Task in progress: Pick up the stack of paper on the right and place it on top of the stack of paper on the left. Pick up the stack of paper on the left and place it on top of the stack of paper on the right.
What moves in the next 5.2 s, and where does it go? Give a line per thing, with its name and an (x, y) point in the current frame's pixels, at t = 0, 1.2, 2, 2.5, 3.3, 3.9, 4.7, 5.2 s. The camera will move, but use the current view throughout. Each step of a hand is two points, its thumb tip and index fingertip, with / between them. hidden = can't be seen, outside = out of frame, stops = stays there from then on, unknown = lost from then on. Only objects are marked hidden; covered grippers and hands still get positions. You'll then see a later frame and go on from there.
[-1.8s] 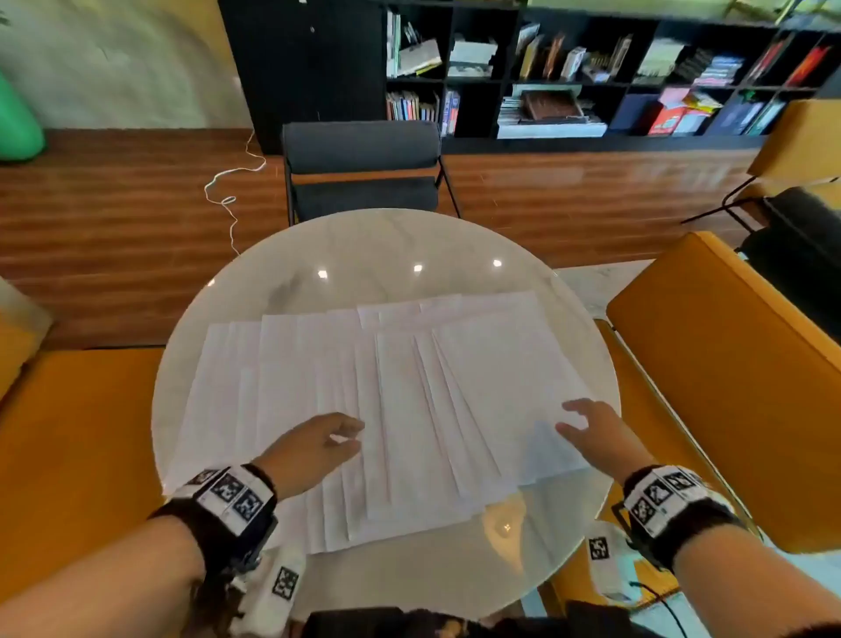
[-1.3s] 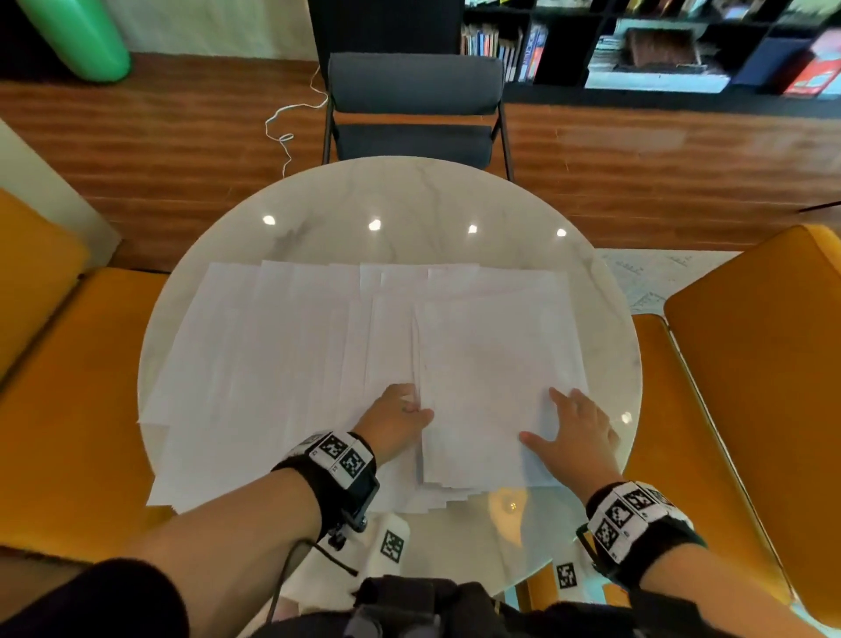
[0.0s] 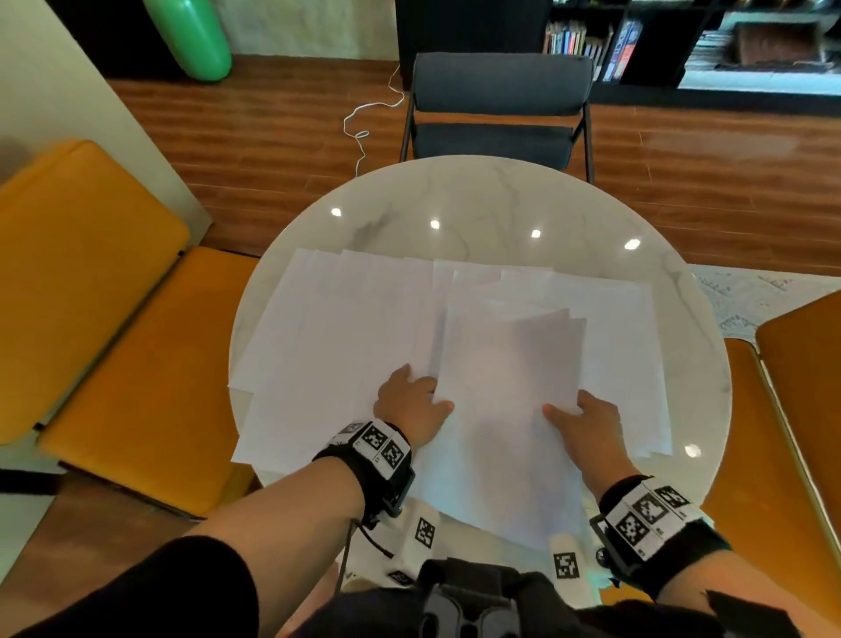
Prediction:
stack of white paper: (502, 424) (465, 411) (297, 417) (293, 425) (294, 427) (244, 429) (210, 478) (246, 437)
thin bunch of white sheets: hidden hidden hidden hidden hidden (401, 394) (292, 370) hidden
left hand: (450, 400)/(433, 386) (408, 381)/(393, 371) (243, 425)/(245, 425) (247, 430)/(252, 426) (231, 398)/(253, 418) (193, 438)/(201, 434) (148, 411)/(187, 429) (185, 445)/(195, 433)
right hand: (543, 405)/(549, 406) (512, 411)/(510, 398) (481, 434)/(555, 407) (476, 424)/(496, 414) (380, 429)/(390, 416) (422, 438)/(482, 404) (350, 401)/(341, 395) (397, 397)/(445, 382)

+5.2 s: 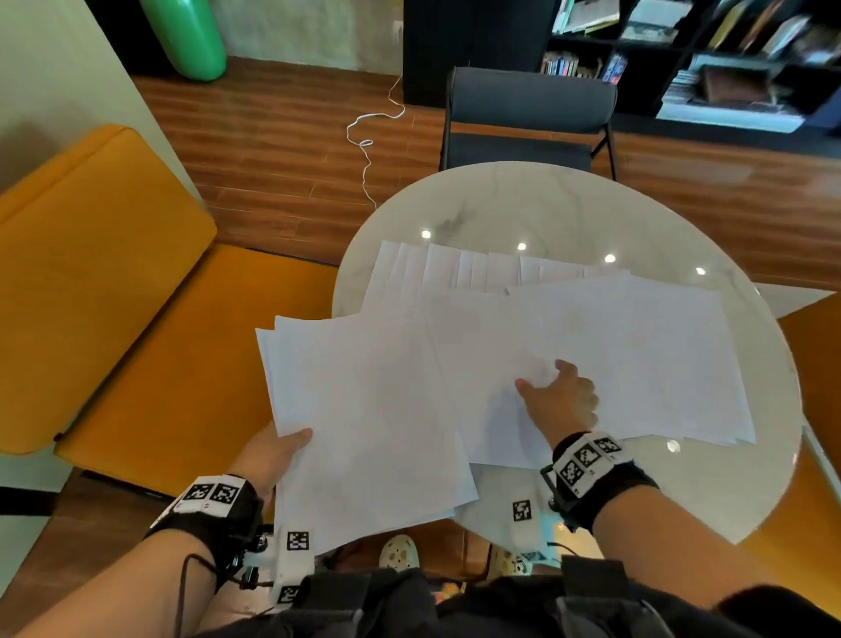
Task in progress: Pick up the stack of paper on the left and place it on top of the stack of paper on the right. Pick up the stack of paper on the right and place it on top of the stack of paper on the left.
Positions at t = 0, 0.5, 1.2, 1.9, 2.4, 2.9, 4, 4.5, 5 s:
stack of white paper: (368, 424) (364, 426) (427, 407) (450, 407) (467, 387) (464, 411) (468, 394) (470, 395) (472, 389)
thin bunch of white sheets: (497, 375) (480, 366) (549, 284) hidden hidden hidden hidden hidden hidden
thin bunch of white sheets: hidden hidden hidden (584, 360) (609, 330) (535, 339) hidden hidden hidden
bunch of white sheets: (683, 362) (683, 362) (683, 362) (683, 362) (683, 362) (683, 362) (683, 362) (628, 354) (689, 280)
left hand: (313, 432)/(310, 421) (308, 425)/(309, 421) (378, 397)/(380, 389) (407, 388)/(401, 391) (428, 372)/(409, 377) (423, 340)/(396, 380) (420, 362)/(399, 385) stops
right hand: (520, 380)/(559, 366) (500, 366)/(522, 363) (604, 314)/(593, 315) (617, 385)/(673, 357) (680, 372)/(676, 367) (606, 376)/(594, 368) (664, 402)/(749, 377) (657, 400)/(683, 394) (707, 341)/(713, 332)

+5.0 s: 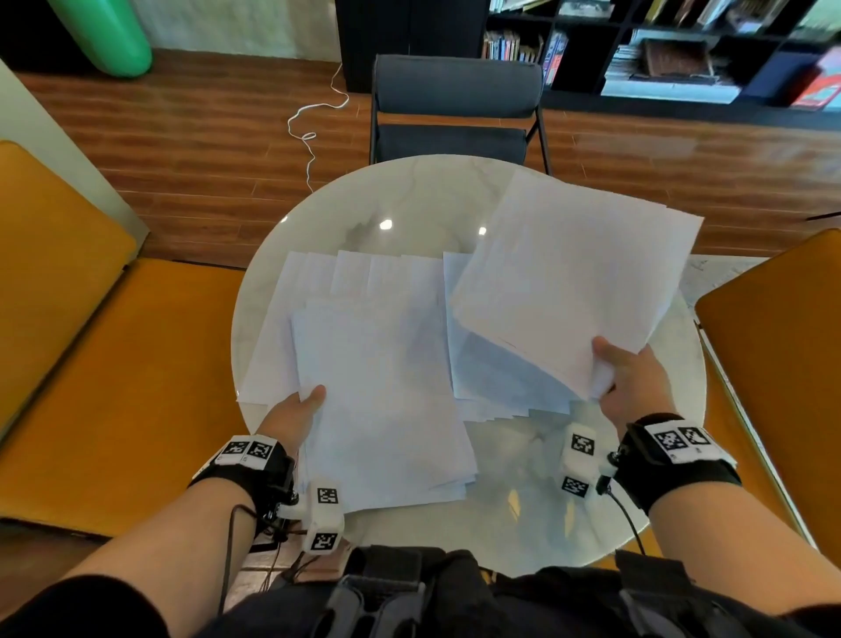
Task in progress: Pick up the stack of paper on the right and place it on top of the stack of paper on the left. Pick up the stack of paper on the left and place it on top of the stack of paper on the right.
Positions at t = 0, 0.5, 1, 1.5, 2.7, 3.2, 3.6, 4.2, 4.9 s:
stack of white paper: (381, 401) (383, 403) (362, 405) (363, 406) (367, 409) (359, 406) (360, 407) (366, 399) (432, 379)
bunch of white sheets: (493, 375) (493, 375) (493, 375) (435, 337) (369, 330) (475, 141) (383, 318) hidden hidden
left hand: (322, 379)/(312, 399) (342, 383)/(330, 396) (313, 399)/(306, 401) (316, 401)/(309, 404) (312, 399)/(304, 404) (309, 394)/(307, 400) (308, 395)/(305, 401) (320, 385)/(307, 391) (332, 359)/(326, 342)
right hand: (596, 339)/(606, 327) (446, 411)/(471, 382) (536, 388)/(594, 364) (527, 392)/(550, 384) (524, 353)/(527, 343) (577, 250)/(589, 243) (543, 358)/(562, 347) (435, 425)/(448, 398) (474, 385)/(475, 384)

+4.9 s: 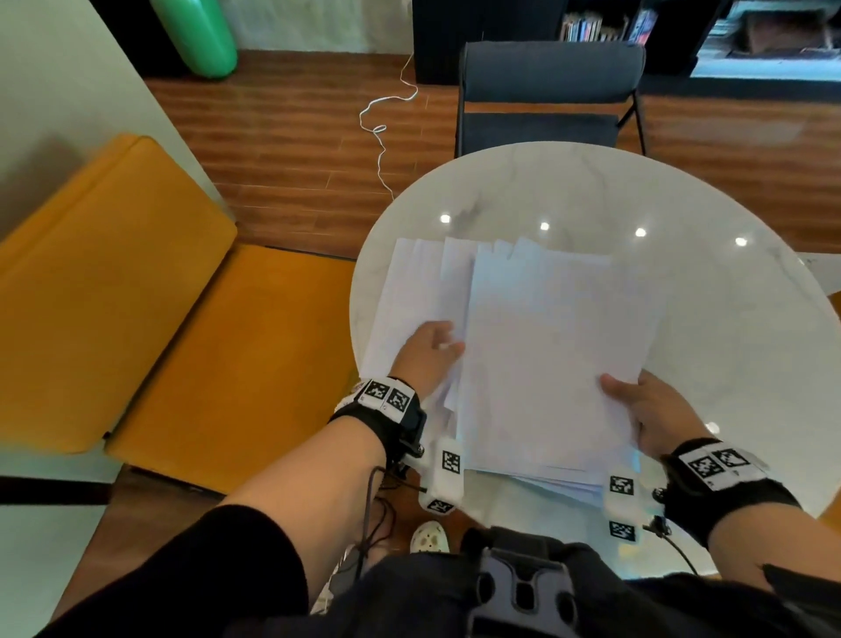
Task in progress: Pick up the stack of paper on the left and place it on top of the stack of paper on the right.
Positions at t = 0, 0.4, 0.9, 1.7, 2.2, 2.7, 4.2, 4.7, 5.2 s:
stack of white paper: (552, 368) (569, 389) (570, 383) (568, 379) (565, 400) (583, 391) (591, 380) (589, 393) (589, 385)
fanned bunch of white sheets: (418, 296) (418, 296) (441, 334) (417, 256) (523, 269) hidden hidden hidden hidden
bunch of white sheets: hidden hidden hidden hidden hidden (468, 310) (473, 211) (518, 212) hidden
left hand: (459, 341)/(448, 326) (411, 350)/(377, 335) (416, 330)/(395, 341) (344, 247)/(338, 253) (422, 255)/(427, 278) (525, 368)/(492, 349) (409, 256)/(397, 261) (452, 263)/(443, 263) (499, 348)/(463, 327)
right hand: (601, 376)/(599, 375) (622, 391)/(620, 387) (624, 384)/(622, 391) (620, 385)/(628, 385) (633, 383)/(630, 390) (627, 377)/(625, 385) (654, 391)/(655, 384) (656, 388)/(655, 383) (659, 368)/(655, 370)

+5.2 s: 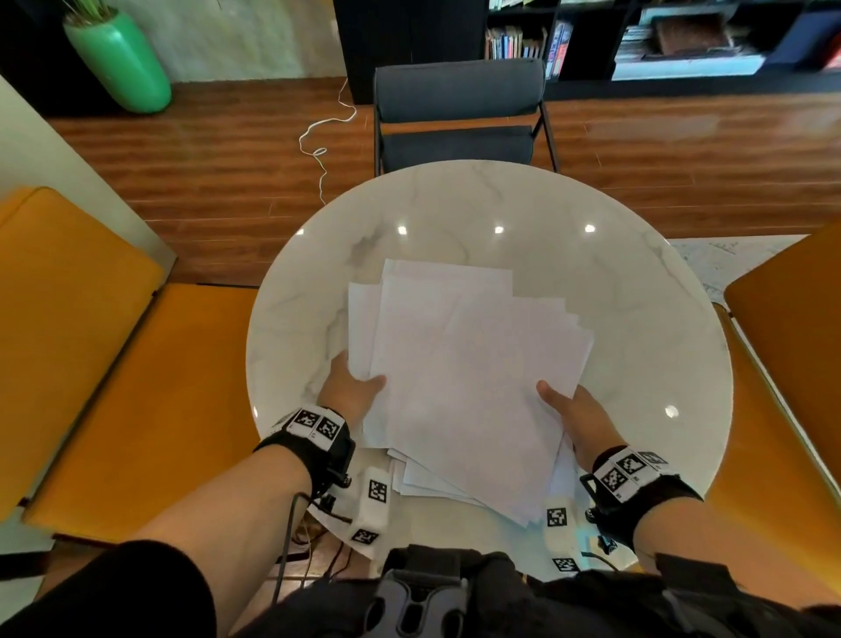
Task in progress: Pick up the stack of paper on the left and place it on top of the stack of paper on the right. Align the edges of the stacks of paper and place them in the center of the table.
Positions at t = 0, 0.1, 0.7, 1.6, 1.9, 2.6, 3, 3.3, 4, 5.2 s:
stack of white paper: (480, 401) (479, 402) (492, 396) (502, 394) (499, 393) (505, 381) (495, 363) (471, 308) (455, 293) (447, 323)
thin bunch of white sheets: (474, 281) (474, 281) (474, 281) (410, 280) (415, 177) hidden hidden hidden hidden hidden
left hand: (384, 376)/(355, 356) (375, 367)/(360, 347) (431, 370)/(418, 355) (375, 302)/(369, 283) (355, 203)/(352, 182) (451, 361)/(419, 345) (443, 359)/(404, 343) (417, 310)/(419, 305) (395, 266)/(392, 248) (386, 303)/(380, 280)
right hand: (537, 379)/(542, 380) (534, 378)/(540, 378) (515, 397)/(518, 381) (548, 404)/(558, 391) (542, 404)/(555, 393) (576, 364)/(558, 394) (538, 386)/(536, 366) (526, 347)/(520, 319) (510, 296)/(518, 261) (493, 333)/(501, 305)

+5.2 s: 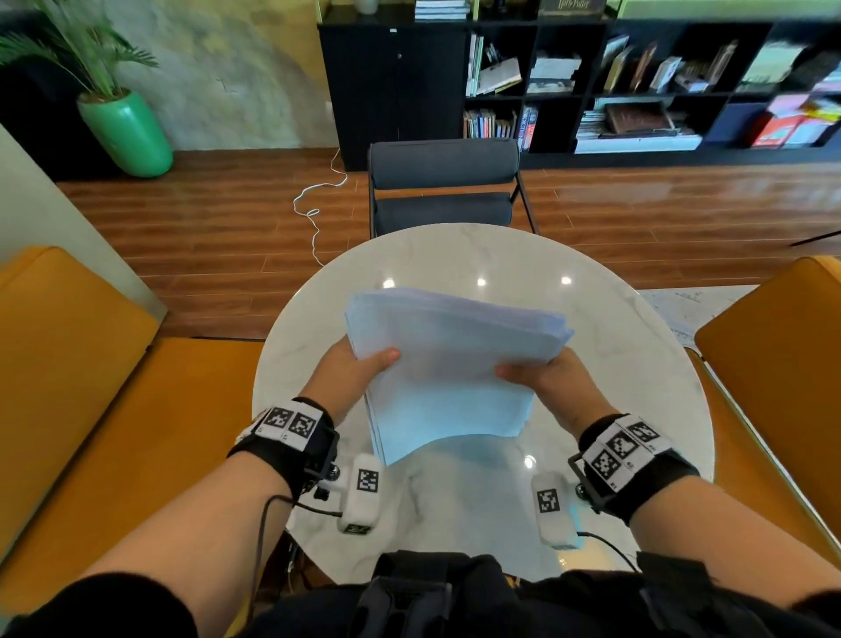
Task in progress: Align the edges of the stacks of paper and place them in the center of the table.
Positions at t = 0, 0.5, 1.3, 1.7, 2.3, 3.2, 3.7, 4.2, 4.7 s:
stack of white paper: (453, 368) (452, 345) (458, 363) (453, 363) (447, 377) (473, 353) (469, 384) (467, 385) (465, 396)
left hand: (398, 351)/(391, 331) (408, 313)/(406, 263) (402, 346)/(398, 296) (401, 344)/(406, 326) (413, 356)/(411, 344) (405, 354)/(405, 353) (404, 393)/(400, 382) (397, 385)/(394, 375) (415, 346)/(424, 329)
right hand: (496, 377)/(501, 351) (512, 317)/(512, 270) (508, 350)/(507, 317) (511, 344)/(515, 319) (451, 333)/(451, 328) (529, 365)/(534, 344) (524, 394)/(530, 377) (533, 368)/(528, 348) (486, 363)/(498, 366)

